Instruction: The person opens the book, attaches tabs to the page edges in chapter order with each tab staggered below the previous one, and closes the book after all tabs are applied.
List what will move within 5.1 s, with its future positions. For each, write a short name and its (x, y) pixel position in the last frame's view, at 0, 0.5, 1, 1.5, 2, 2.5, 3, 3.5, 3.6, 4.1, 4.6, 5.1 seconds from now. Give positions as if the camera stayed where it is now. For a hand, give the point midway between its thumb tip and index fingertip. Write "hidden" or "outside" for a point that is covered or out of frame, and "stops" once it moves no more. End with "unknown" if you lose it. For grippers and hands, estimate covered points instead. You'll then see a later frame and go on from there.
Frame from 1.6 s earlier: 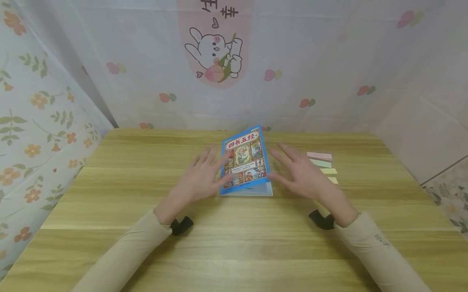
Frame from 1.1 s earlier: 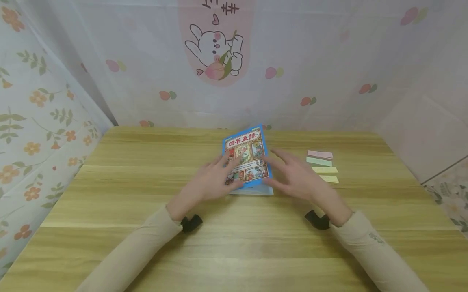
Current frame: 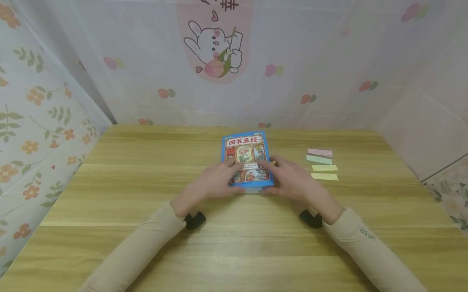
left hand: (248, 178) (246, 176) (246, 175) (246, 177) (249, 176) (255, 172) (256, 165) (255, 153) (254, 149) (251, 139) (250, 142) (241, 143)
right hand: (261, 178) (261, 177) (261, 173) (266, 165) (265, 161) (270, 154) (267, 155) (261, 156) (259, 156) (251, 158) (245, 160) (240, 164)

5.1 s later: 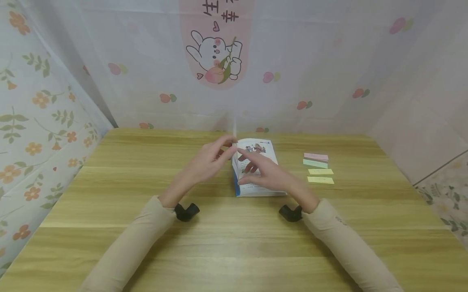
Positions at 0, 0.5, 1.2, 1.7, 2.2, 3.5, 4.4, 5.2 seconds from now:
blue-covered book: (249, 164) (244, 163) (239, 163) (236, 165) (234, 167) stops
left hand: (240, 146) (222, 150) (208, 154) (206, 161) (210, 170) unknown
right hand: (239, 166) (236, 172) (234, 175) (233, 177) (232, 178) (234, 165) (231, 153) (232, 157)

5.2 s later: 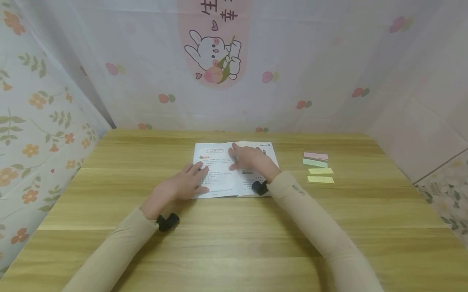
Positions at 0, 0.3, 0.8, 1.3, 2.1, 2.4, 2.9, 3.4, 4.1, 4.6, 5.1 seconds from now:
right hand: (231, 157) (230, 162) (232, 166) (233, 175) (233, 184) (235, 189) (234, 187) (241, 177) (266, 154) (286, 145) (301, 144)

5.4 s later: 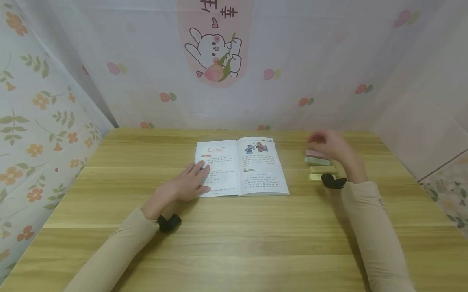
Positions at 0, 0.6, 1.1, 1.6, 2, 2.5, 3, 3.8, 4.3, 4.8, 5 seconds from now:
pink sticky tab pad: (315, 153) (317, 153) (316, 154) (316, 153) (315, 149) (314, 143) (305, 136) (279, 140) (261, 149) (253, 157) (253, 157)
right hand: (311, 145) (322, 150) (325, 156) (324, 155) (324, 152) (322, 145) (314, 140) (288, 143) (271, 152) (265, 159) (264, 159)

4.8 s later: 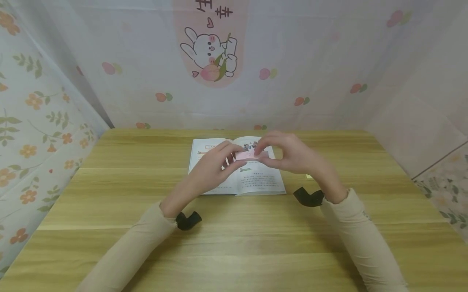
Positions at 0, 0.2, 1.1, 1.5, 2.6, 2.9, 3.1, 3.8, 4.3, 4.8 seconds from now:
pink sticky tab pad: (248, 156) (247, 156) (247, 156) (248, 156) (242, 152) (232, 147) (224, 142) (202, 136) (190, 137) (178, 140)
left hand: (248, 160) (247, 159) (247, 159) (247, 160) (239, 153) (230, 147) (222, 141) (198, 134) (185, 134) (174, 136)
right hand: (261, 158) (260, 158) (259, 157) (261, 156) (265, 149) stops

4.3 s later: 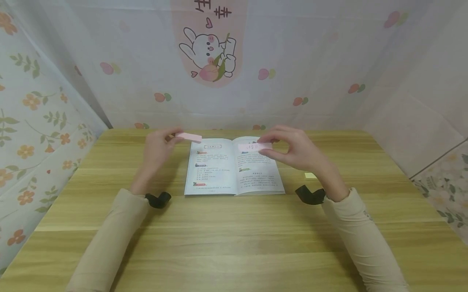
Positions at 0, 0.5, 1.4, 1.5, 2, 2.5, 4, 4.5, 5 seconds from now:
pink sticky tab pad: (189, 137) (177, 140) (164, 147) (163, 147) (162, 149) (160, 150) hidden hidden (153, 151)
single pink sticky tab with writing: (254, 148) (254, 148) (254, 148) (254, 148) (254, 147) (254, 147) (265, 130) (267, 126) (271, 125)
left hand: (184, 134) (172, 136) (160, 145) (159, 145) (154, 147) (152, 151) (178, 134) (198, 133) (208, 132)
right hand: (264, 149) (264, 150) (263, 150) (263, 150) (264, 150) (264, 150) (274, 133) (275, 127) (278, 127)

